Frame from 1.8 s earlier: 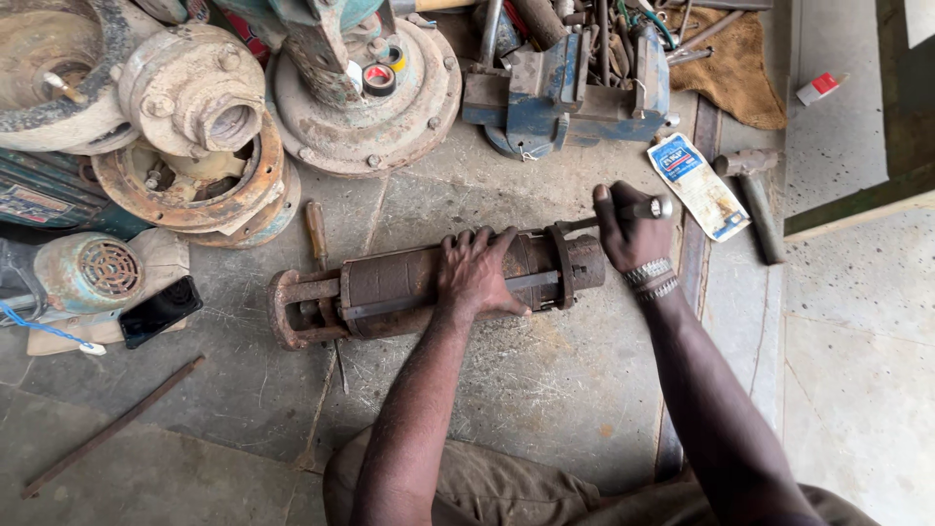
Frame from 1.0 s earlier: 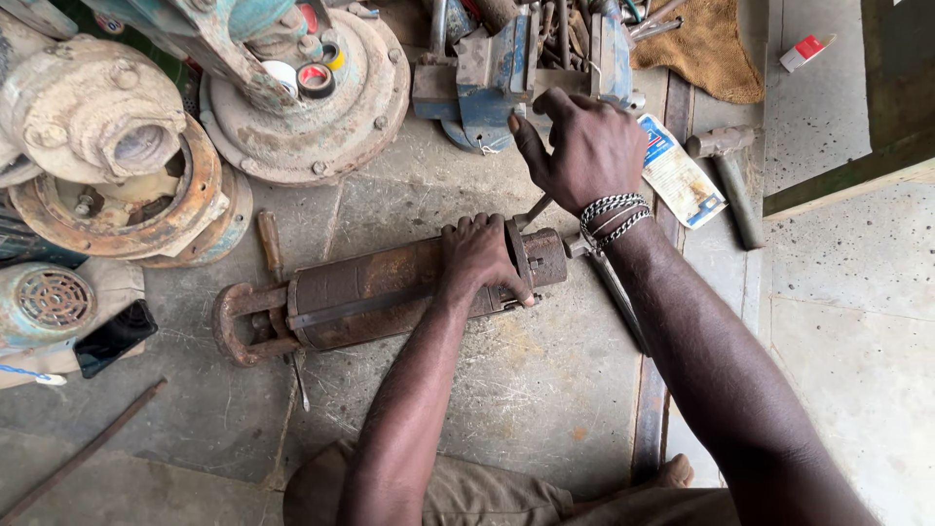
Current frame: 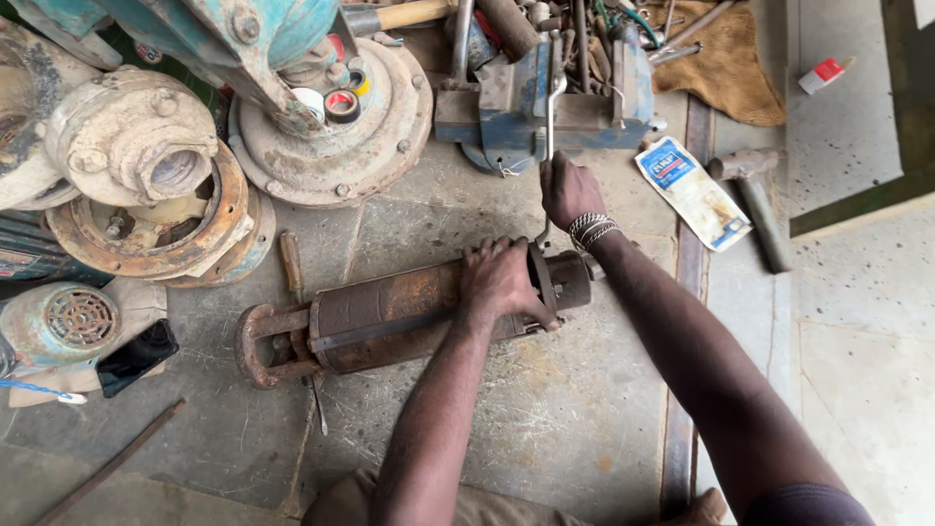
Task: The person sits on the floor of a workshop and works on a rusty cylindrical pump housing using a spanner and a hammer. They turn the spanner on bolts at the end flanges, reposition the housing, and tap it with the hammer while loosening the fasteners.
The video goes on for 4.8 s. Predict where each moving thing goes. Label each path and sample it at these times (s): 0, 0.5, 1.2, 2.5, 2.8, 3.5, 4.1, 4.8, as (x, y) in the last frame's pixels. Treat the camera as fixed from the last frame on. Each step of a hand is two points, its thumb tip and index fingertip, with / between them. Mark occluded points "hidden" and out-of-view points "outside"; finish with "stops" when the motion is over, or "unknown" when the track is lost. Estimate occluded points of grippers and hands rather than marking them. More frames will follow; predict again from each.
long steel ring spanner: (551, 153) (558, 157) (599, 245) hidden hidden (545, 164) (596, 233) (598, 227)
left hand: (552, 333)/(517, 239) (552, 331)/(516, 239) (554, 327)/(521, 234) (575, 345)/(536, 245) (564, 351)/(528, 249) (551, 333)/(516, 240) (552, 331)/(516, 235) (558, 329)/(527, 242)
right hand: (543, 155)/(559, 149) (548, 157)/(555, 153) (572, 239)/(576, 228) unknown

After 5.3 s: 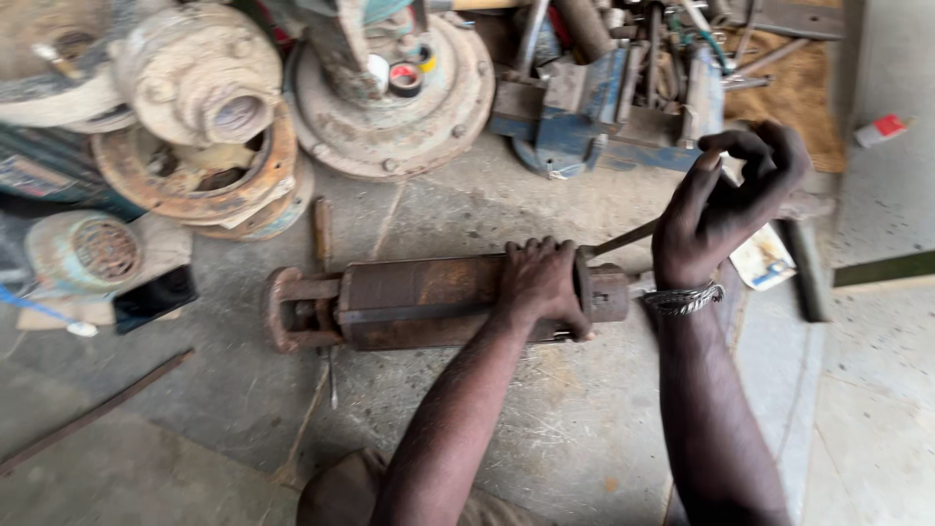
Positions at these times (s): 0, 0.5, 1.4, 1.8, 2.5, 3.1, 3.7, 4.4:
long steel ring spanner: (650, 229) (632, 203) (611, 173) (589, 184) (641, 251) (631, 260) (637, 265) (641, 254)
left hand: (584, 342)/(569, 252) (593, 341)/(577, 255) (585, 340)/(575, 253) (570, 345)/(553, 239) stops

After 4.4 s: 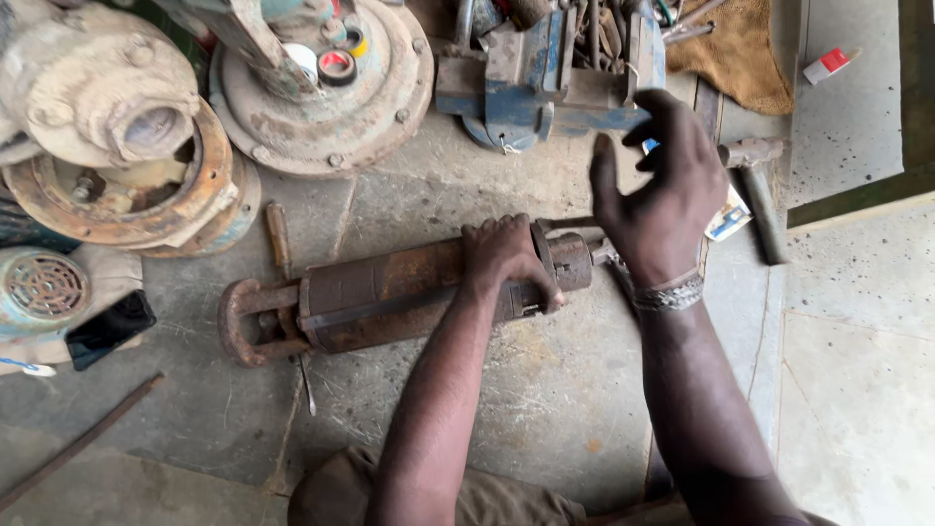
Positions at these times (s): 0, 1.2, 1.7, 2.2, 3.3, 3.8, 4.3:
long steel ring spanner: (596, 222) (606, 173) (600, 192) (606, 189) (593, 163) (568, 153) (549, 145)
left hand: (560, 299)/(519, 214) (581, 283)/(541, 225) (590, 278)/(537, 194) (594, 273)/(553, 214) (577, 285)/(536, 215) (568, 289)/(530, 217) (559, 301)/(524, 234)
right hand: (601, 141)/(625, 112) (588, 107)/(613, 99) (592, 136)/(626, 122) (583, 124)/(617, 107) (546, 70)/(591, 48) unknown

